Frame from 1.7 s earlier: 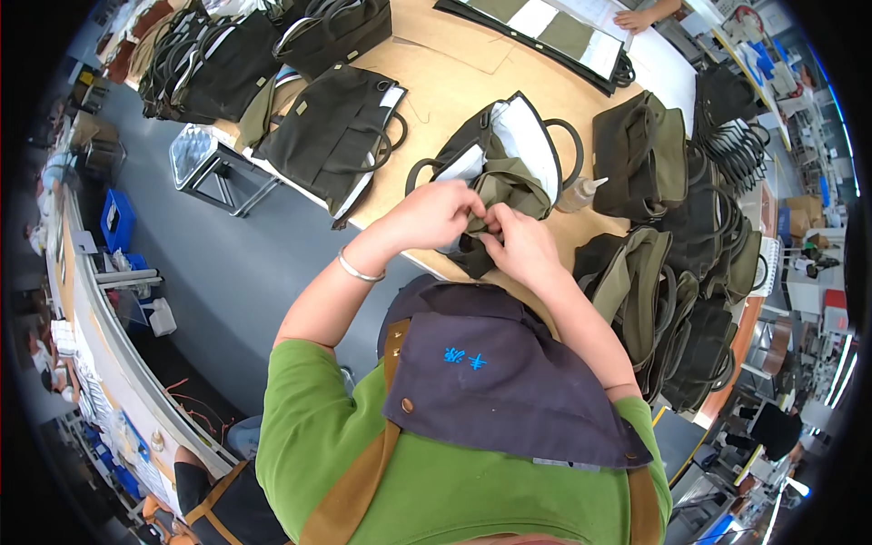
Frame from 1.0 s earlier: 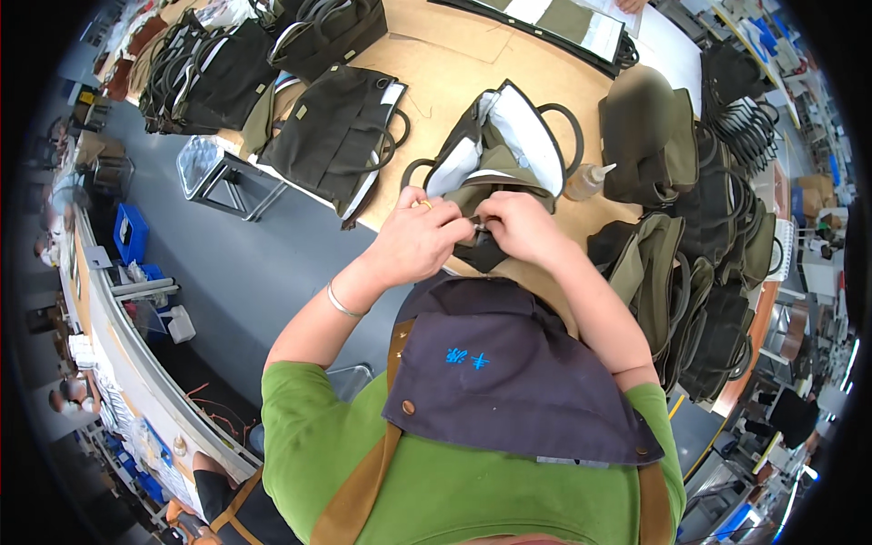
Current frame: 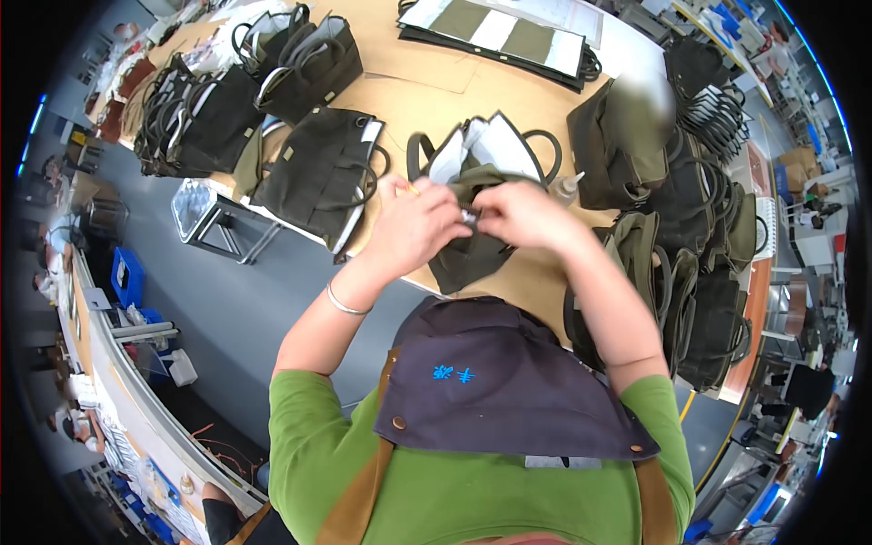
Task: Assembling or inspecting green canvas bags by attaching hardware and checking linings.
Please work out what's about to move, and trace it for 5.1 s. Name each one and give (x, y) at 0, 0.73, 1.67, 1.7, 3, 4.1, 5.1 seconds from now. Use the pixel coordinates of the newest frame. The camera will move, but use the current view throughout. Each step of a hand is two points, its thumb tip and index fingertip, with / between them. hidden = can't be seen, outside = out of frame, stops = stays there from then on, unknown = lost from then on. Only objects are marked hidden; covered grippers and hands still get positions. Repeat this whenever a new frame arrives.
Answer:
dark green canvas bag with olive lining: (480, 202) (479, 227) stops
left hand: (459, 236)/(451, 224) (458, 244)/(448, 220) (461, 234)/(452, 218) (461, 234)/(452, 218) (463, 240)/(451, 226) (466, 225)/(456, 218) (470, 220)/(454, 220)
right hand: (483, 229)/(485, 220) (498, 225)/(498, 218) (493, 228)/(490, 227) (493, 228)/(490, 227) (496, 234)/(485, 232) (488, 243)/(496, 236) (492, 227)/(488, 226)

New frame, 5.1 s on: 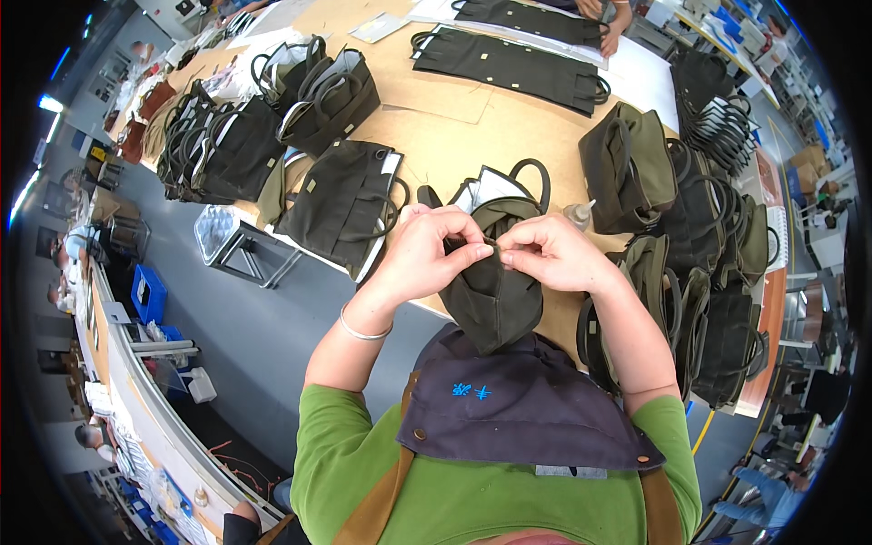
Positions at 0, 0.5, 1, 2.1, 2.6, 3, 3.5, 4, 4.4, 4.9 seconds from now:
dark green canvas bag with olive lining: (493, 258) (493, 259) (491, 258) (494, 259) (496, 257) (496, 257) (495, 262) (477, 271) stops
left hand: (485, 253)/(470, 253) (487, 256)/(472, 254) (485, 257)/(473, 255) (481, 259)/(483, 254) (484, 261)/(486, 253) (491, 256)/(486, 254) (494, 251)/(485, 251) (437, 248)/(436, 239) (476, 277)/(474, 261) (477, 276)/(470, 270)
right hand: (506, 259)/(502, 257) (504, 255)/(509, 259) (504, 260)/(510, 262) (493, 278)/(505, 268) (495, 272)/(504, 269) (496, 266)/(503, 266) (505, 279)/(513, 255) (503, 290)/(505, 253) (521, 270)/(510, 256) (509, 250)/(504, 248)

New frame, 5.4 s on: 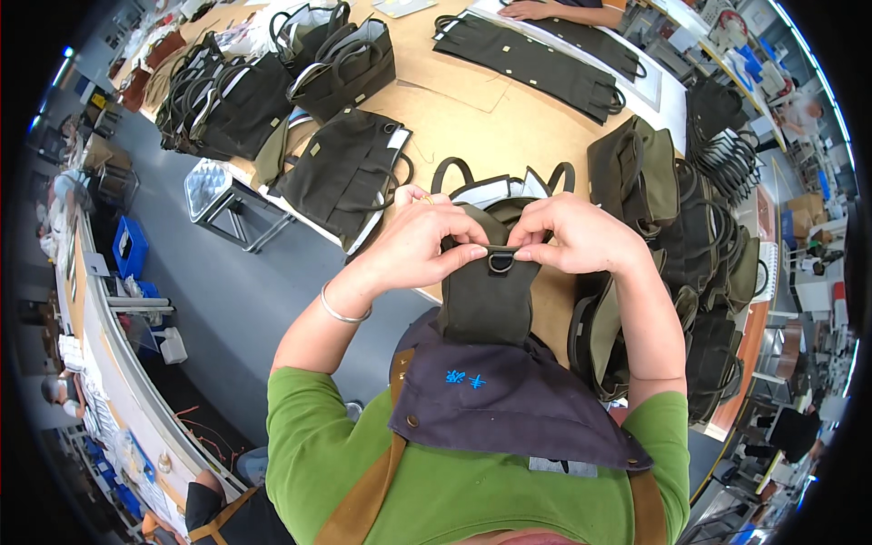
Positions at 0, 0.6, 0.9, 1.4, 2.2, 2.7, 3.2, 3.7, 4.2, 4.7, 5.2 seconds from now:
dark green canvas bag with olive lining: (493, 255) (492, 254) (493, 251) (478, 220) (486, 222) (499, 226) (462, 244) (483, 235) (485, 239) (483, 237) (477, 232)
left hand: (477, 257)/(477, 250) (483, 260)/(478, 255) (471, 248)/(480, 239) (446, 298)/(467, 267) (438, 251)/(438, 220) (472, 270)/(479, 269) (481, 336)/(496, 303) (438, 255)/(453, 228) (460, 243)/(466, 236) (458, 246)/(455, 245) (475, 289)/(484, 271)
right hand: (526, 257)/(516, 248) (519, 253)/(513, 247) (515, 254)/(511, 247) (551, 237)/(545, 222) (507, 235)/(501, 225) (516, 266)/(504, 261) (525, 316)/(501, 317) (532, 308)/(525, 301) (506, 247)/(501, 233) (492, 267)/(475, 252) (509, 266)/(512, 255)

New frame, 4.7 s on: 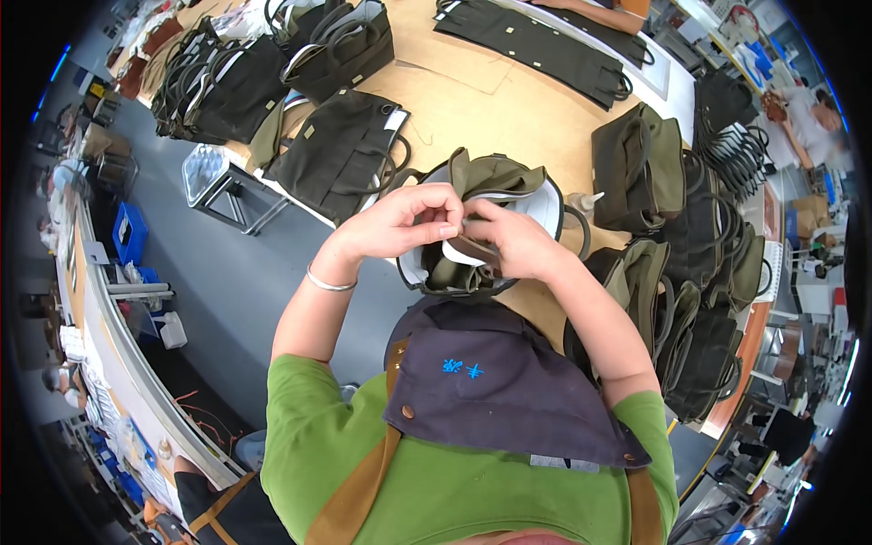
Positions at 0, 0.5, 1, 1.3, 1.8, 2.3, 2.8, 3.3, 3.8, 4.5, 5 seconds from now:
dark green canvas bag with olive lining: (480, 225) (474, 219) (475, 223) (459, 216) (481, 237) (497, 246) stops
left hand: (453, 234)/(449, 233) (470, 278)/(480, 260) (442, 224)/(461, 206) (445, 280)/(451, 263) (469, 235)/(466, 223) (509, 248)/(505, 236) (518, 250)/(512, 235) (521, 253)/(517, 240) stops
right hand: (489, 255)/(472, 239) (506, 255)/(510, 243) (470, 243)/(474, 232) (466, 247)/(465, 235) (478, 206)/(471, 190) (528, 219)/(524, 217) (546, 235)/(531, 225) (545, 234)/(532, 227) (552, 238)/(542, 235) stops

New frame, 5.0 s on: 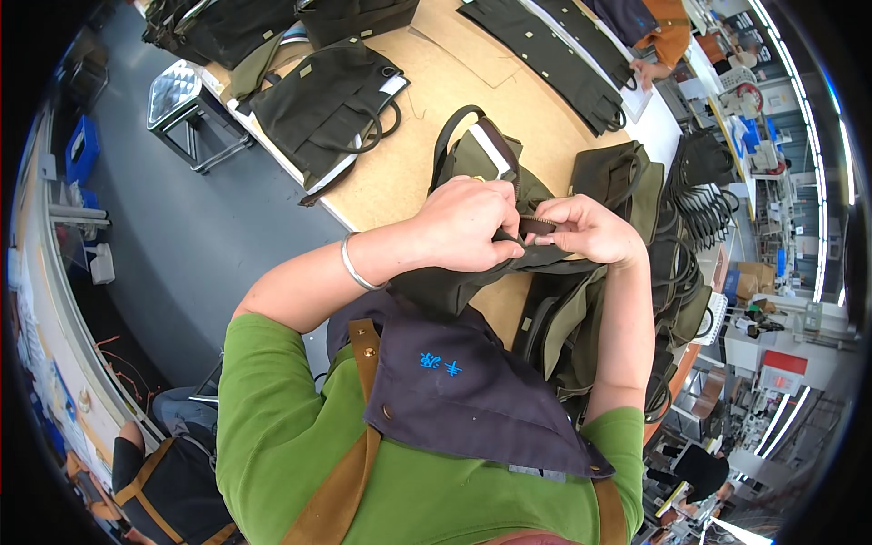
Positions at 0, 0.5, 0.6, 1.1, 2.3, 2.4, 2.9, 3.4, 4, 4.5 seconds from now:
left hand: (511, 251)/(504, 240) (510, 250)/(503, 238) (511, 250)/(504, 238) (509, 253)/(501, 238) (506, 248)/(495, 239) (507, 249)/(496, 240) (507, 249)/(498, 236) (505, 253)/(496, 240) (492, 260)/(491, 229) (500, 250)/(500, 233)
right hand: (542, 245)/(529, 241) (542, 243)/(529, 239) (543, 243)/(528, 239) (541, 244)/(525, 240) (541, 245)/(524, 243) (540, 240)/(521, 239) (528, 252)/(521, 242) stops

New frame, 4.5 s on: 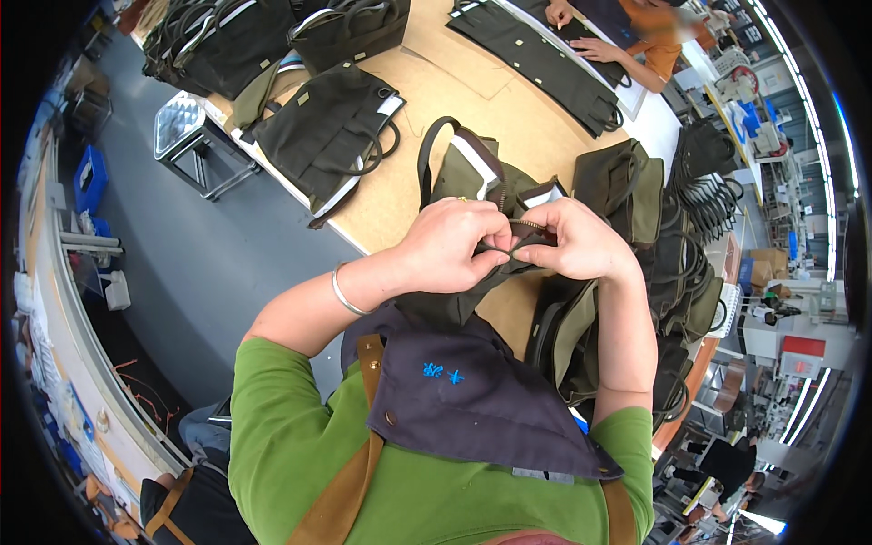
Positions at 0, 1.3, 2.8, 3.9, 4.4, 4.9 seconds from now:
dark green canvas bag with olive lining: (474, 243) (477, 239) (472, 240) (478, 240) (478, 208) (466, 195)
left hand: (500, 260)/(498, 244) (513, 208)/(513, 205) (516, 208)/(516, 209) (484, 204)/(501, 200) (403, 192)/(416, 191) (446, 229)/(450, 218)
right hand: (523, 259)/(521, 244) (536, 222)/(538, 216) (528, 218)/(531, 185) (547, 229)/(566, 204) (546, 237)/(555, 211) (521, 239)/(514, 220)

